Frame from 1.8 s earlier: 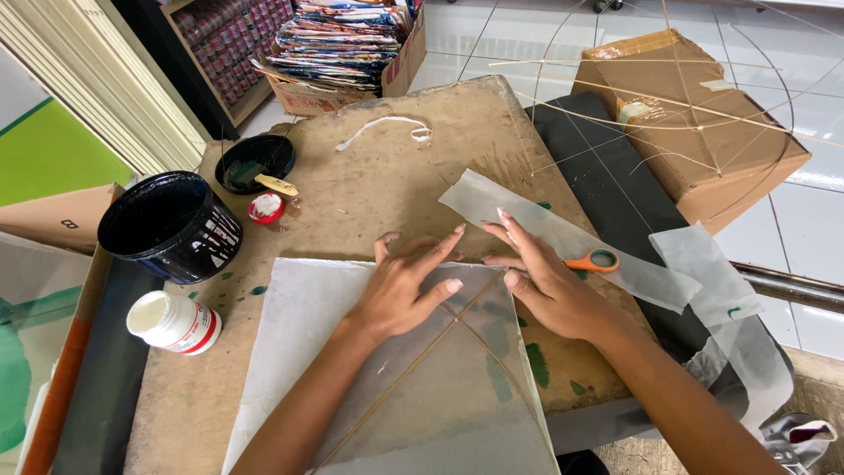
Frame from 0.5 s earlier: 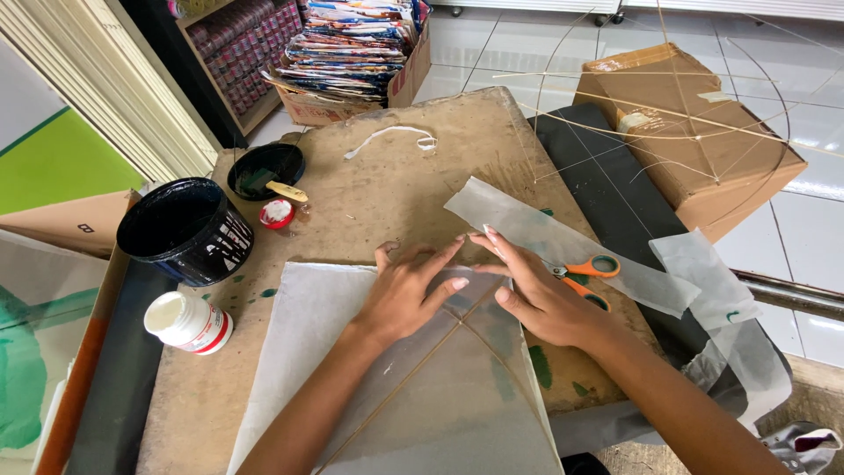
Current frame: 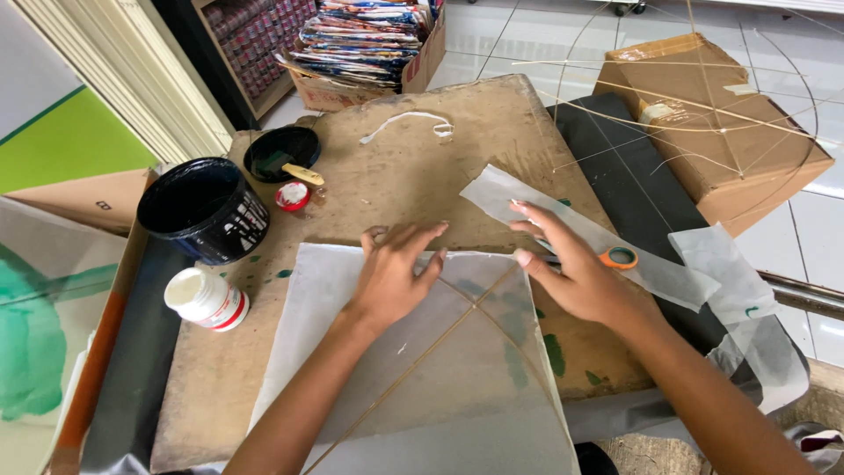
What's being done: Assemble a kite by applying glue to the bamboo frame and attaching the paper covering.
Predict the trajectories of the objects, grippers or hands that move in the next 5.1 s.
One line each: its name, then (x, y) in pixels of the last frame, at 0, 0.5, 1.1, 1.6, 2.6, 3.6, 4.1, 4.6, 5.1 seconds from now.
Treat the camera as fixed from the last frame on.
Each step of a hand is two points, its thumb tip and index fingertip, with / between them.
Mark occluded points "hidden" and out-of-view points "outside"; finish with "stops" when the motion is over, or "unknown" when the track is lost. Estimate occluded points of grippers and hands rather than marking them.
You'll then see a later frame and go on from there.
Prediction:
white glue jar with red label: (207, 300) (207, 300) (207, 300) (206, 301) (208, 300) (217, 303) (220, 298) (230, 296) (226, 294)
left hand: (441, 255)/(447, 229) (325, 277)/(323, 255) (169, 315)/(157, 294) (196, 319)/(164, 284) (207, 317)/(158, 264) (205, 327)/(146, 258) (234, 319)/(153, 257) (240, 322)/(162, 259) (228, 314)/(151, 257)
right hand: (520, 258)/(516, 205) (362, 298)/(345, 243) (212, 319)/(184, 298) (141, 298)/(204, 303) (138, 293)/(217, 309) (134, 286)/(218, 315) (138, 284)/(218, 309) (145, 311)/(232, 311) (155, 210)/(198, 276)

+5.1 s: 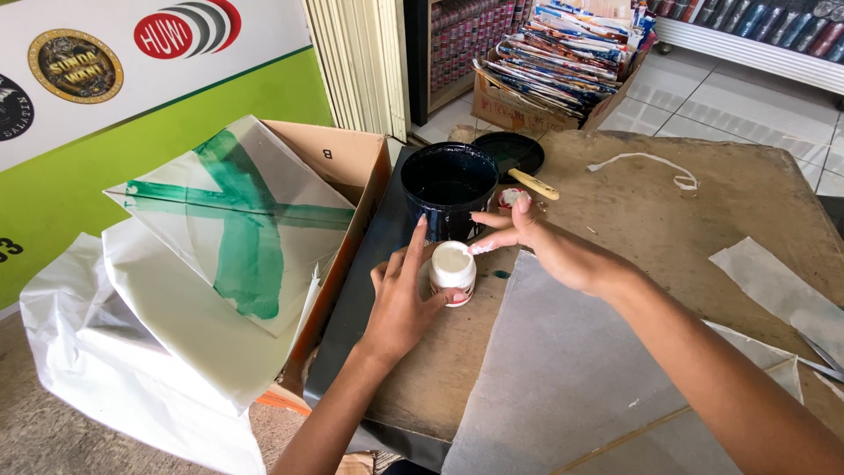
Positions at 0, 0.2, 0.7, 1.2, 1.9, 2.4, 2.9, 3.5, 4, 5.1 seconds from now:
left hand: (464, 296)/(420, 220) (468, 298)/(424, 219) (464, 293)/(418, 218) (468, 283)/(445, 225) (721, 367)/(745, 348) (756, 384)/(766, 356) (751, 376)/(738, 330) (750, 377)/(744, 334) (745, 377)/(732, 336) (757, 378)/(748, 339)
right hand: (520, 189)/(472, 255) (520, 197)/(471, 258) (475, 272)/(474, 277) (621, 195)/(508, 245) outside outside/(817, 376) (812, 398)/(783, 358) (783, 389)/(760, 351) (800, 402)/(788, 362) (822, 387)/(812, 328)

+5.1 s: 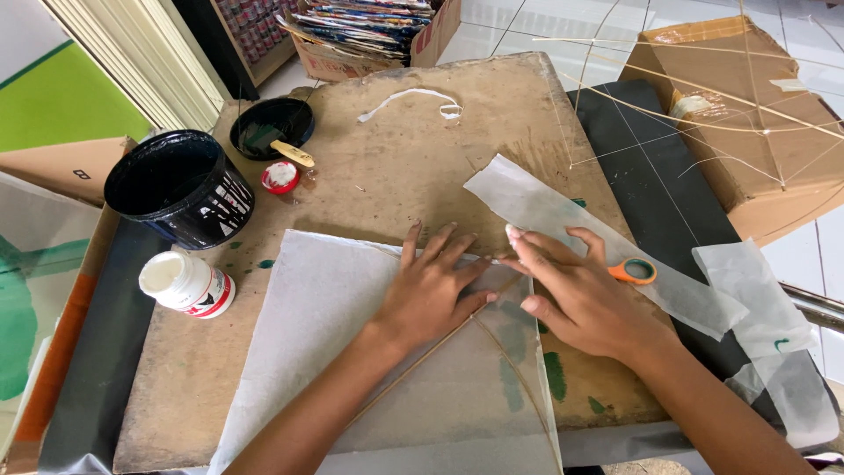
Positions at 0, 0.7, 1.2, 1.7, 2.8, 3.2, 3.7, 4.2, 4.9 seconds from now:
left hand: (495, 297)/(489, 260) (492, 298)/(498, 259) (490, 296)/(504, 251) (485, 298)/(496, 232) (485, 302)/(490, 222) (486, 300)/(490, 225) (488, 299)/(492, 230) (487, 297)/(481, 222) (482, 297)/(479, 228)
right hand: (529, 291)/(512, 240) (522, 300)/(520, 227) (534, 290)/(526, 218) (537, 287)/(543, 207) (542, 266)/(547, 190) (540, 267)/(539, 194) (550, 267)/(538, 197) (533, 253)/(522, 185) (521, 263)/(521, 197)

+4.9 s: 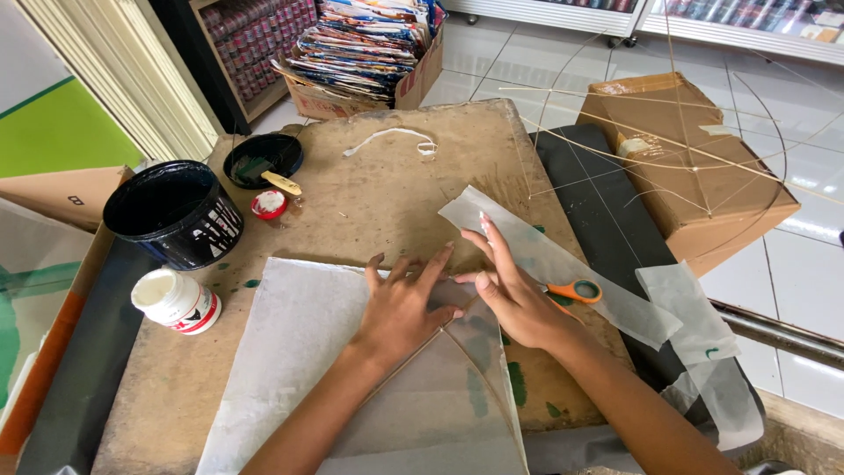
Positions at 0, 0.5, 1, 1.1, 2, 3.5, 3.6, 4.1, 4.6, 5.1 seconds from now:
translucent paper kite with bamboo frame: (369, 383) (369, 383) (369, 383) (369, 383) (369, 383) (374, 322) (378, 316) stops
left hand: (452, 312)/(449, 248) (450, 296)/(448, 251) (450, 402)/(451, 375) (448, 437)/(449, 410) outside (428, 462)/(427, 441) (409, 460)/(409, 437) (350, 471)/(354, 452) outside/(353, 458) (366, 472)/(369, 448)
right hand: (481, 277)/(482, 220) (523, 278)/(523, 213) (523, 436)/(515, 375) outside/(501, 424) outside (516, 415)/(532, 388) (504, 427)/(513, 401) (427, 464)/(429, 433) (462, 459)/(469, 422) (437, 437)/(436, 403)

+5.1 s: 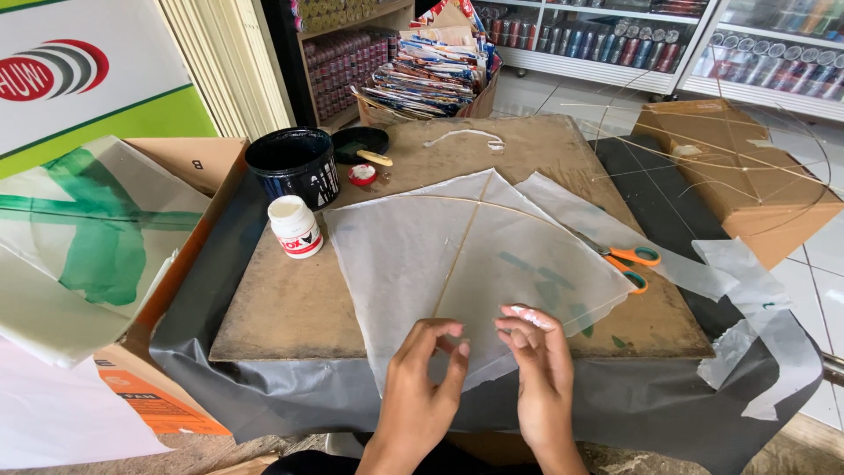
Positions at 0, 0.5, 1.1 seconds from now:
translucent paper kite with bamboo frame: (455, 264) (453, 268) (464, 244)
left hand: (463, 346)/(464, 333) (461, 367)/(462, 352) (454, 310)/(455, 294)
right hand: (520, 338)/(517, 316) (540, 367)/(537, 345) (521, 309)/(517, 293)

